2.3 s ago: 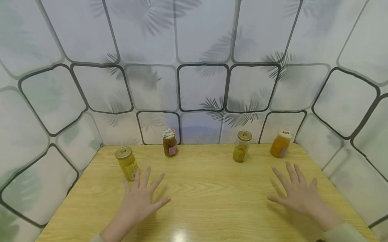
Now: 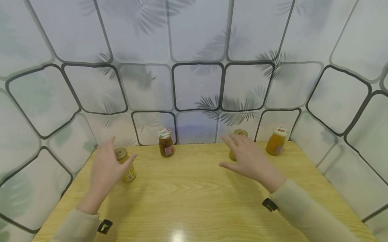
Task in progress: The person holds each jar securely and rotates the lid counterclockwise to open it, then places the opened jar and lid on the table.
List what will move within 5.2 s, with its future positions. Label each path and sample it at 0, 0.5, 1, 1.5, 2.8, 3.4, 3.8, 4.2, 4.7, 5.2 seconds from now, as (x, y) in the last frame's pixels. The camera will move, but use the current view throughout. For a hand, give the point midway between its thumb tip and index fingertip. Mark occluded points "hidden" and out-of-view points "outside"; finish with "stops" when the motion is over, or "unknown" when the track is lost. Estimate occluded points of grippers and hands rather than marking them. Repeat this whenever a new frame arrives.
glass jar of yellow fruit with yellow label: (127, 169) (127, 169) (127, 169) (124, 167) (124, 165) (141, 160) (152, 156) (168, 154) (183, 155) (190, 157)
gold metal jar lid: (121, 153) (121, 153) (121, 153) (118, 154) (120, 154) (137, 146) (150, 141) (167, 139) (184, 140) (190, 141)
left hand: (125, 145) (119, 146) (116, 153) (125, 159) (130, 165) (147, 161) (160, 157) (175, 155) (191, 155) (196, 160)
right hand: (221, 150) (209, 147) (199, 149) (195, 150) (196, 159) (196, 159) (194, 153) (192, 147) (190, 141) (187, 144)

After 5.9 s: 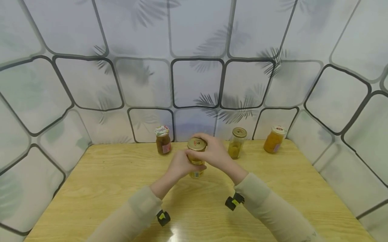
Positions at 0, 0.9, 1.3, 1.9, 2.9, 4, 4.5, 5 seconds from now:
glass jar of yellow fruit with yellow label: (196, 160) (198, 163) (199, 167) (198, 167) (198, 166) (198, 163) (202, 160) (204, 159)
gold metal jar lid: (196, 144) (199, 148) (200, 151) (200, 153) (200, 150) (227, 148) (242, 154) (256, 164)
left hand: (202, 161) (204, 167) (204, 168) (204, 169) (203, 170) (202, 169) (206, 166) (209, 163)
right hand: (188, 144) (189, 149) (189, 155) (190, 156) (193, 151) (220, 149) (236, 154) (248, 162)

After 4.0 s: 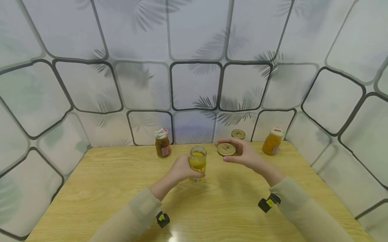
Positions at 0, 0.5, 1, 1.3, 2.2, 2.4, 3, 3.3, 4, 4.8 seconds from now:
glass jar of yellow fruit with yellow label: (198, 165) (201, 162) (203, 160) (206, 160) (212, 161) (215, 163) (225, 169) (230, 172) (238, 173) (255, 170)
gold metal jar lid: (226, 149) (241, 155) (254, 165) (259, 170) (270, 188) (270, 190) (271, 193) (271, 195) stops
left hand: (201, 170) (205, 167) (208, 165) (211, 164) (216, 167) (219, 168) (229, 174) (233, 177) (243, 176) (257, 170)
right hand: (219, 150) (235, 155) (247, 164) (252, 169) (263, 188) (263, 190) (265, 195) stops

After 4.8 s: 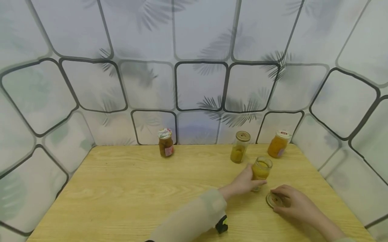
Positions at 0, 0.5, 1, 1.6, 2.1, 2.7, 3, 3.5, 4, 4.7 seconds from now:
glass jar of yellow fruit with yellow label: (260, 173) (264, 172) (269, 170) stops
left hand: (262, 173) (261, 171) (264, 171) (265, 172) (265, 171) (266, 171) (265, 171) (255, 166) (236, 155) (211, 137)

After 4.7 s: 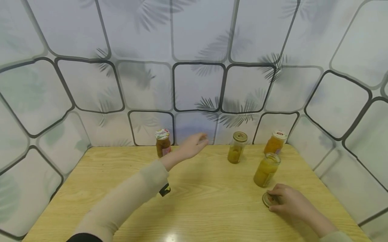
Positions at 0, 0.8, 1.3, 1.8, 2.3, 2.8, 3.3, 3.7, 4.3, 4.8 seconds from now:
left hand: (209, 137) (180, 125) (165, 121) (163, 128) (161, 133) (164, 139) (167, 142) stops

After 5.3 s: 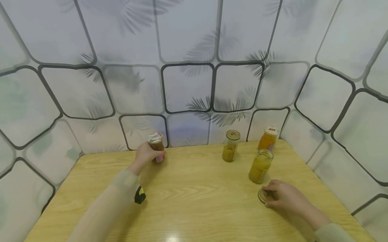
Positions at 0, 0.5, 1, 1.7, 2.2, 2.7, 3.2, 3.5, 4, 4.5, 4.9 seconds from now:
brown jam jar with pink label and patterned lid: (157, 147) (158, 145) (168, 148) (187, 156) (194, 162) (202, 167) (206, 169) (207, 171) (208, 171) (209, 173) (210, 175)
left hand: (160, 148) (162, 146) (173, 149) (194, 157) (200, 165) (208, 170) (213, 172) (215, 174) (215, 175) (215, 178) (215, 180)
right hand: (263, 197) (263, 198) (263, 198) (263, 194) (251, 181) (227, 151) (202, 155) (201, 160) (204, 159) (203, 164) (205, 169)

